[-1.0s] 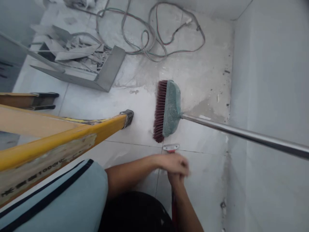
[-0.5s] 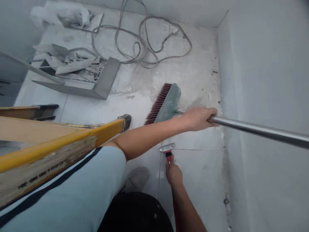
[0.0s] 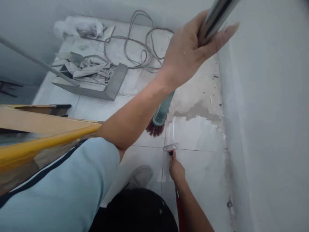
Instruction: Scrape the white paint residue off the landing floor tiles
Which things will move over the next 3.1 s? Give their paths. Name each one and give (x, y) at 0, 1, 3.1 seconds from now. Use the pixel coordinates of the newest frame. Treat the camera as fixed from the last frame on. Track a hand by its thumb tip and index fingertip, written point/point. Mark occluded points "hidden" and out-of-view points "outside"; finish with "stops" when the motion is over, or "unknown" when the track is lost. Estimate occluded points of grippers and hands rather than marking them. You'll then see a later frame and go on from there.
green broom with red bristles and metal handle: (198, 45) (153, 47) (232, 130)
left hand: (235, 24)/(213, 45) (175, 15)/(156, 43) unknown

